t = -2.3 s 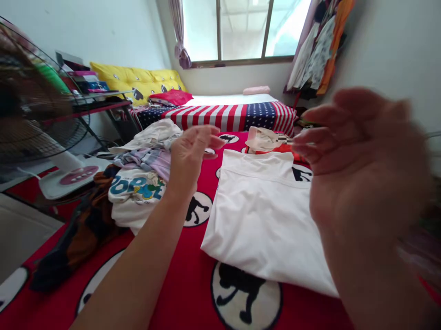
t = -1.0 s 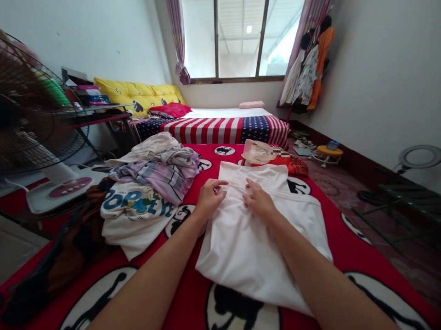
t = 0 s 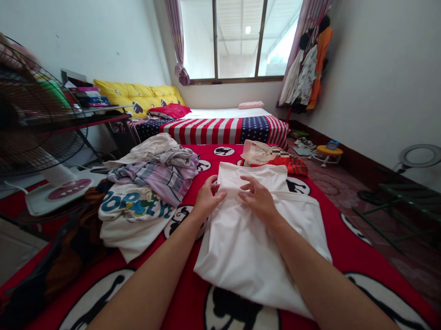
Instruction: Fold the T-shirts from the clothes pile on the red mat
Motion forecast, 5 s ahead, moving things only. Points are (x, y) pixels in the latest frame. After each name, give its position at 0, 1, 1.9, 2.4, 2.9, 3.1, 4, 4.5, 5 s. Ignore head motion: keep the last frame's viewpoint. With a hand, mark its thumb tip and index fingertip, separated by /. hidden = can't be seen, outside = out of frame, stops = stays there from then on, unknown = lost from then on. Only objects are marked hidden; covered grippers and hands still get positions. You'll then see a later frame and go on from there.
white T-shirt: (255, 233) (254, 234) (254, 234) (261, 231) (254, 228) (249, 227) (265, 231) (260, 236) (261, 230)
left hand: (226, 194)/(218, 176) (226, 191)/(226, 173) (239, 196)/(242, 186) (237, 239)/(242, 230) unknown
right hand: (240, 194)/(240, 179) (238, 195)/(239, 187) (240, 192)/(241, 185) (272, 161)/(274, 164) (242, 165)/(249, 169) (232, 179)/(238, 176) (297, 203)/(305, 211) (270, 218)/(265, 210) (295, 197)/(292, 198)

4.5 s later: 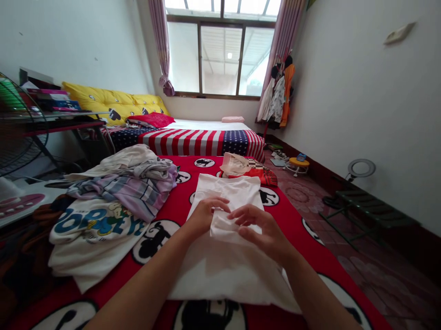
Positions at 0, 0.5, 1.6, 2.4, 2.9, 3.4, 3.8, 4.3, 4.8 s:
white T-shirt: (231, 246) (231, 240) (230, 236) (229, 239) (229, 217) (227, 226) (226, 226) (228, 225) (226, 229)
left hand: (231, 218)/(231, 211) (229, 213)/(229, 210) (201, 201)/(199, 192) (203, 200)/(200, 195) (207, 173)/(198, 162) (194, 226)/(193, 211) (192, 245)/(195, 241) (223, 191)/(216, 181) (215, 198)/(212, 187)
right hand: (237, 228)/(234, 220) (259, 207)/(259, 207) (258, 210)/(260, 202) (251, 215)/(252, 200) (251, 190)/(256, 173) (266, 242)/(263, 225) (253, 265)/(246, 257) (232, 194)/(239, 185) (236, 195)/(243, 186)

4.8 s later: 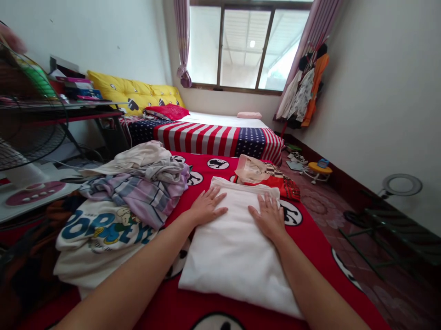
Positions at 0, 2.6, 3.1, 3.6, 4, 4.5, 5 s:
white T-shirt: (238, 244) hidden (247, 125) (258, 157) (264, 175) stops
left hand: (228, 208)/(225, 194) (191, 186)/(198, 185) (194, 188)/(200, 187) (198, 189)/(201, 188) (200, 191)/(202, 188) (202, 199)/(206, 194) (163, 168)/(164, 160)

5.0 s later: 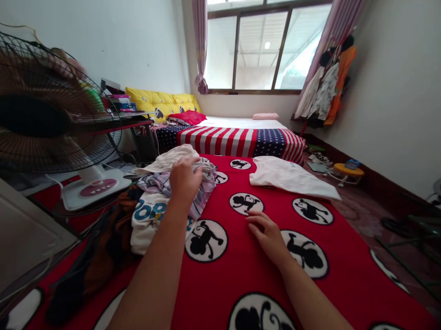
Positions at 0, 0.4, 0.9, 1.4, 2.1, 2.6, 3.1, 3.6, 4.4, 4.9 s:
cream T-shirt with pink print: (171, 158) (171, 158) (174, 158) (176, 159) (208, 169) (340, 195) (261, 214) (256, 212) (274, 210) (293, 216)
gray garment: (205, 167) (199, 170) (213, 170) (209, 185) (209, 185) (209, 185) (174, 170) (144, 171) (161, 178) (161, 178)
left hand: (202, 167)/(202, 160) (194, 177)/(192, 174) (211, 168)/(210, 167) (208, 175)/(200, 156) (260, 182)/(267, 183) (275, 209)/(286, 194) (209, 192)/(213, 185) (176, 169)/(178, 160) (210, 186)/(214, 174) (259, 215)/(261, 210)
right hand: (250, 223)/(244, 221) (250, 223)/(245, 222) (250, 223)/(245, 222) (250, 224)/(244, 223) (250, 220)/(263, 194) (374, 193)/(348, 175) (258, 223)/(254, 208) (255, 224)/(252, 210) (322, 187)/(322, 190) (360, 186)/(361, 181)

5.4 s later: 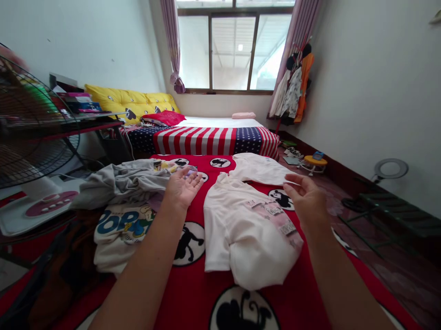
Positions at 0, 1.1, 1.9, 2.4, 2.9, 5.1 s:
cream T-shirt with pink print: (249, 227) (286, 207) (265, 232) (283, 210) (240, 227) (249, 267)
left hand: (189, 168)/(192, 165) (193, 171)/(193, 167) (234, 207)/(227, 185) (206, 180)/(211, 178) (184, 162)/(170, 149) (159, 149)/(177, 163)
right hand: (280, 184)/(283, 177) (359, 173)/(334, 168) (268, 203)/(264, 204) unknown

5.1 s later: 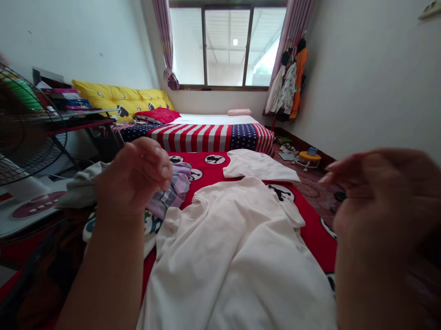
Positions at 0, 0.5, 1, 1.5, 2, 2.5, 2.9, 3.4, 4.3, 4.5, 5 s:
cream T-shirt with pink print: (234, 257) (235, 252) (234, 245) (231, 257) (232, 253) (240, 258) (234, 257) (232, 257) (236, 250) (235, 257) (234, 260)
left hand: (141, 141)/(161, 157) (210, 203)/(203, 193) (191, 167)/(185, 165) (198, 177)/(198, 169) (192, 181)/(199, 172) (224, 234)/(225, 225) (212, 193)/(208, 194) (208, 182)/(202, 183) (194, 173)/(190, 175) (200, 177)/(197, 178) (198, 204)/(192, 203)
right hand: (336, 164)/(329, 159) (266, 200)/(272, 189) (296, 181)/(302, 180) (256, 202)/(257, 199) (282, 173)/(286, 174) (289, 171)/(292, 169) (266, 191)/(269, 183) (264, 198)/(263, 199) (322, 194)/(319, 191) unknown

